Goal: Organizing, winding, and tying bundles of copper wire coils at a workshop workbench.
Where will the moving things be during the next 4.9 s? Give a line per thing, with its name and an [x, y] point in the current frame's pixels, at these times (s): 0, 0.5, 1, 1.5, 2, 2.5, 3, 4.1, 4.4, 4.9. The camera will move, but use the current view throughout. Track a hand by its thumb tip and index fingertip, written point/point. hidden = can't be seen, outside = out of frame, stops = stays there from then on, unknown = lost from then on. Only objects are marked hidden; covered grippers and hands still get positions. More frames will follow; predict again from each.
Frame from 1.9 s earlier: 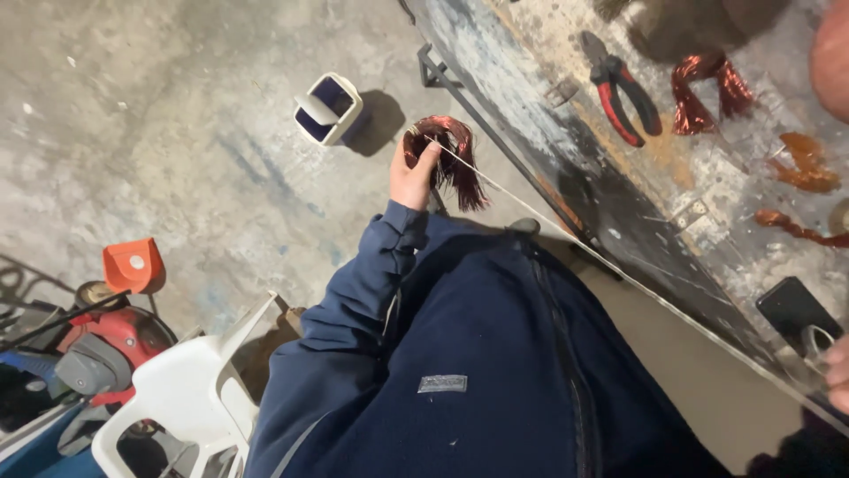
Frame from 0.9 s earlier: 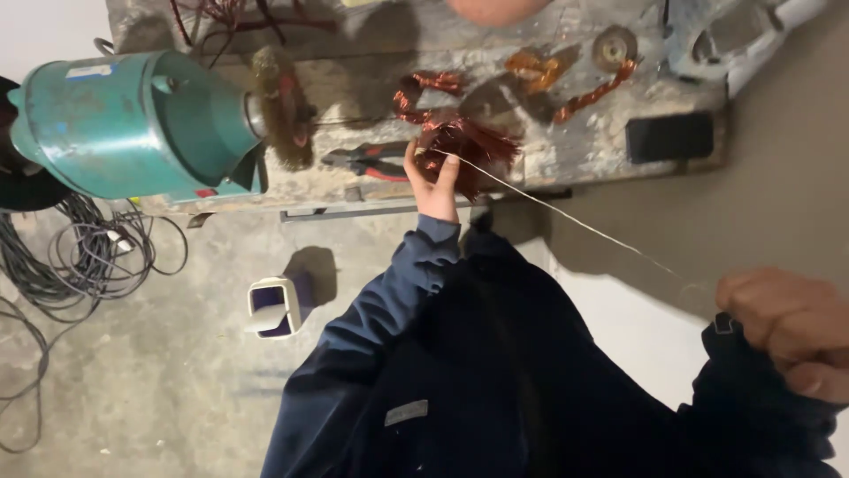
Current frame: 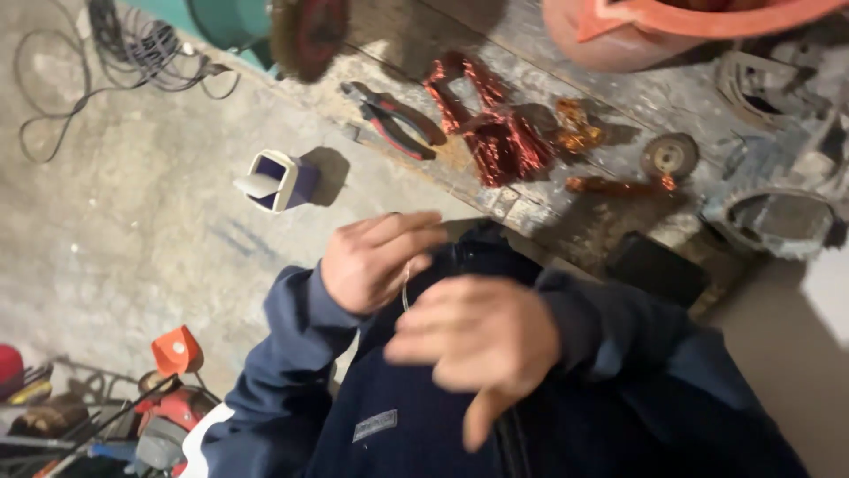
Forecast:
long white string: [406, 289] [338, 266] [286, 211] [354, 213] [403, 214] [519, 229] [424, 83] hidden hidden hidden
red and black pliers: [389, 122] [375, 98] [398, 161] [472, 184] [499, 157] [515, 151] [514, 145] [504, 157] [510, 150] [495, 160]
left hand: [425, 253]/[436, 225] [337, 268]/[362, 256] [265, 221]/[322, 218] [361, 224]/[384, 227] [415, 210]/[423, 217] [535, 239]/[511, 233] [348, 87]/[314, 20] [503, 121]/[499, 119] [502, 120]/[503, 122] [495, 129]/[494, 126]
right hand: [467, 447]/[449, 371] [370, 158]/[379, 99] [399, 175]/[414, 142] [455, 224]/[440, 190] [480, 188]/[467, 192] [494, 160]/[482, 170] [487, 163]/[479, 162] [478, 194]/[463, 191] [486, 182]/[463, 168] [468, 184]/[463, 190]

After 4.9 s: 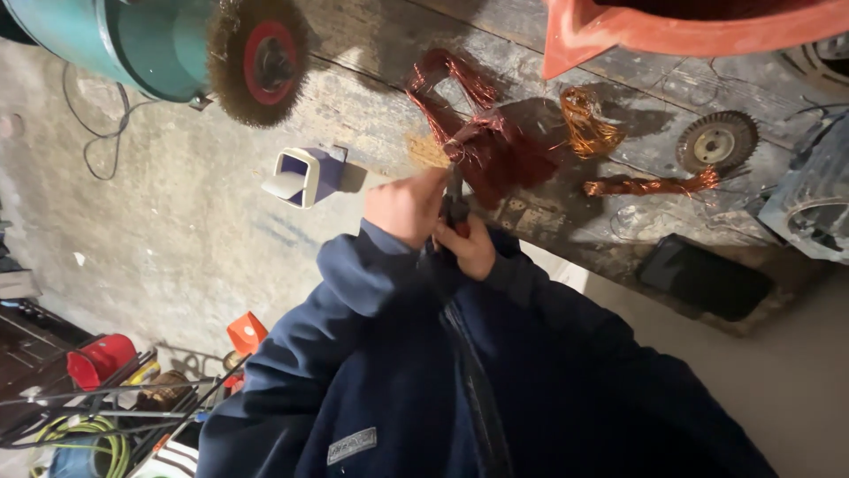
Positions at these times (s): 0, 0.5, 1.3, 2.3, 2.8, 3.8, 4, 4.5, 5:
large dark red copper wire bundle: [501, 153] [501, 153] [501, 153] [501, 153] [501, 153] [501, 153] [501, 153] [424, 136] [421, 155]
red and black pliers: [455, 206] [453, 204] [450, 207] [442, 229] [491, 263] [415, 130] [403, 105] [438, 143] [496, 172]
left hand: [441, 185]/[442, 178] [435, 177]/[421, 182] [437, 185]/[429, 186] [207, 228]/[208, 222] [265, 176]/[269, 174] [313, 242]/[322, 220] [340, 176]/[358, 160] [399, 163]/[394, 169] [384, 209]/[380, 191]
right hand: [436, 229]/[435, 231] [436, 225]/[431, 222] [430, 234]/[427, 230] [433, 260]/[425, 250] [469, 277]/[476, 256] [414, 150]/[444, 130] [404, 124]/[431, 81] [432, 178]/[463, 129] [486, 185]/[508, 150]

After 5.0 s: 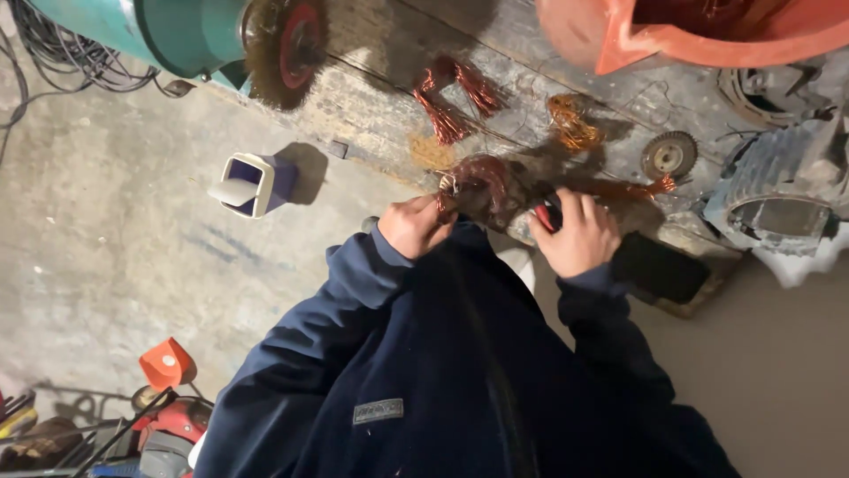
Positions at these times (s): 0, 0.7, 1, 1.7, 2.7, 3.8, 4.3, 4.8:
large dark red copper wire bundle: [483, 183] [457, 184] [447, 203] [415, 236] [423, 272] [417, 349] [431, 398] [411, 316]
red and black pliers: [544, 206] hidden hidden [504, 273] stops
left hand: [452, 223]/[453, 207] [432, 219]/[436, 199] [423, 240]/[421, 213] [373, 243]/[379, 233] [391, 268]/[407, 261] [393, 355]/[416, 327] [401, 395]/[425, 371] [396, 308]/[403, 298]
right hand: [533, 216]/[559, 190] [438, 209]/[443, 205] [433, 240]/[437, 239] [402, 246]/[404, 237] [474, 247]/[471, 240] [451, 252]/[439, 254] [456, 235]/[446, 241] [436, 348]/[452, 337]

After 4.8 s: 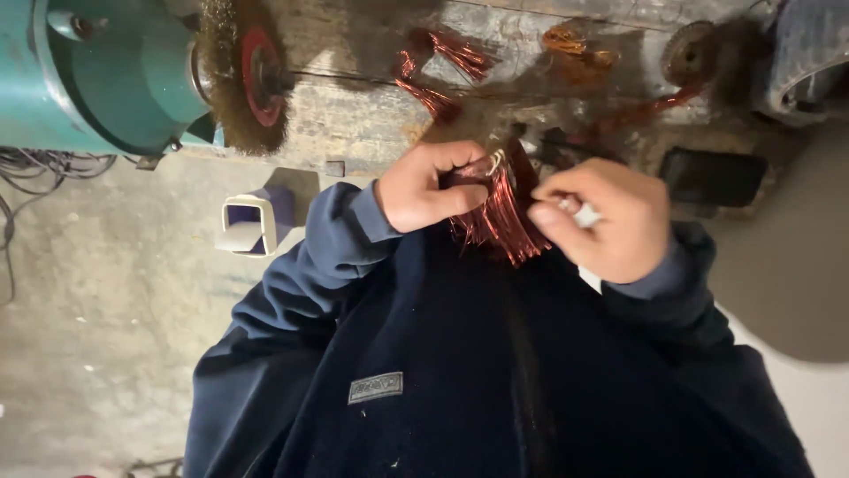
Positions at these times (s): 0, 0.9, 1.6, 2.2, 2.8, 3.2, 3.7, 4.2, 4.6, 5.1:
large dark red copper wire bundle: [500, 202] [500, 204] [498, 218] [502, 193] [510, 187] [515, 187] [502, 199] stops
left hand: [483, 196]/[486, 188] [495, 212]/[499, 190] [485, 224]/[499, 202] [470, 213]/[500, 181] [475, 219]/[502, 182] [490, 223]/[519, 177] [496, 211]/[512, 174] [488, 210]/[501, 194] [485, 220]/[503, 190] [477, 214]/[499, 188]
right hand: [545, 199]/[556, 191] [517, 210]/[544, 204] [524, 222]/[545, 201] [528, 225]/[509, 186] [523, 242]/[531, 181] [525, 247]/[532, 198] [518, 276]/[502, 207] [512, 266]/[502, 190] [502, 280]/[488, 208] [494, 268]/[511, 190]

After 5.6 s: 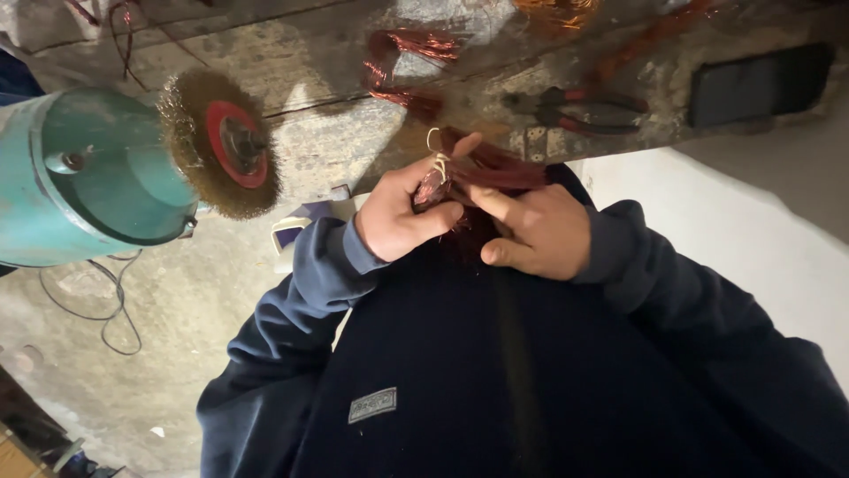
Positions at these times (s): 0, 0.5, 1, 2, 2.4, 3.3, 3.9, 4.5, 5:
large dark red copper wire bundle: [470, 186] [474, 190] [490, 192] [486, 192] [471, 185] [460, 189] [470, 201] [468, 224] [457, 220]
left hand: [453, 213]/[475, 160] [463, 217]/[481, 177] [473, 243]/[492, 146] [479, 227]/[488, 155] [462, 202]/[467, 145] [475, 209]/[478, 168] [469, 232]/[471, 182] [464, 212]/[479, 201] [461, 207]/[474, 198]
right hand: [481, 256]/[466, 183] [490, 250]/[462, 177] [479, 201]/[460, 179] [480, 200]/[465, 174] [507, 232]/[510, 232] [478, 185]/[490, 179] [504, 244]/[506, 242] [508, 214]/[510, 231] [492, 197]/[491, 214]

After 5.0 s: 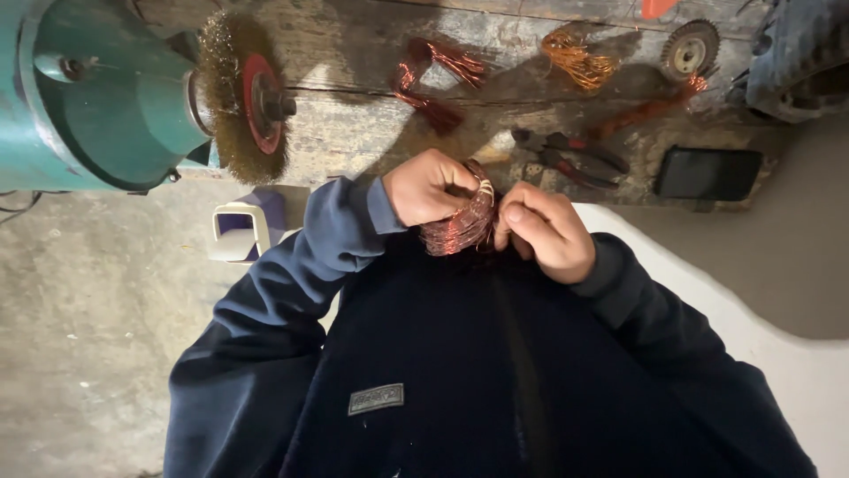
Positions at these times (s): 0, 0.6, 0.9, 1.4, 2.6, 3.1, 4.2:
large dark red copper wire bundle: [464, 223] [464, 220] [470, 222] [449, 218] [441, 188] [421, 193] [368, 200]
left hand: [472, 212]/[486, 207] [481, 210]/[486, 208] [480, 207]/[487, 199] [476, 203]/[485, 194] [423, 173]/[447, 151] [380, 160]/[403, 145] [352, 229]/[362, 208]
right hand: [513, 209]/[504, 226] [503, 204]/[501, 223] [543, 164]/[542, 150] [466, 237]/[447, 190] [475, 209]/[466, 202] [488, 239]/[485, 232] [451, 104]/[441, 79]

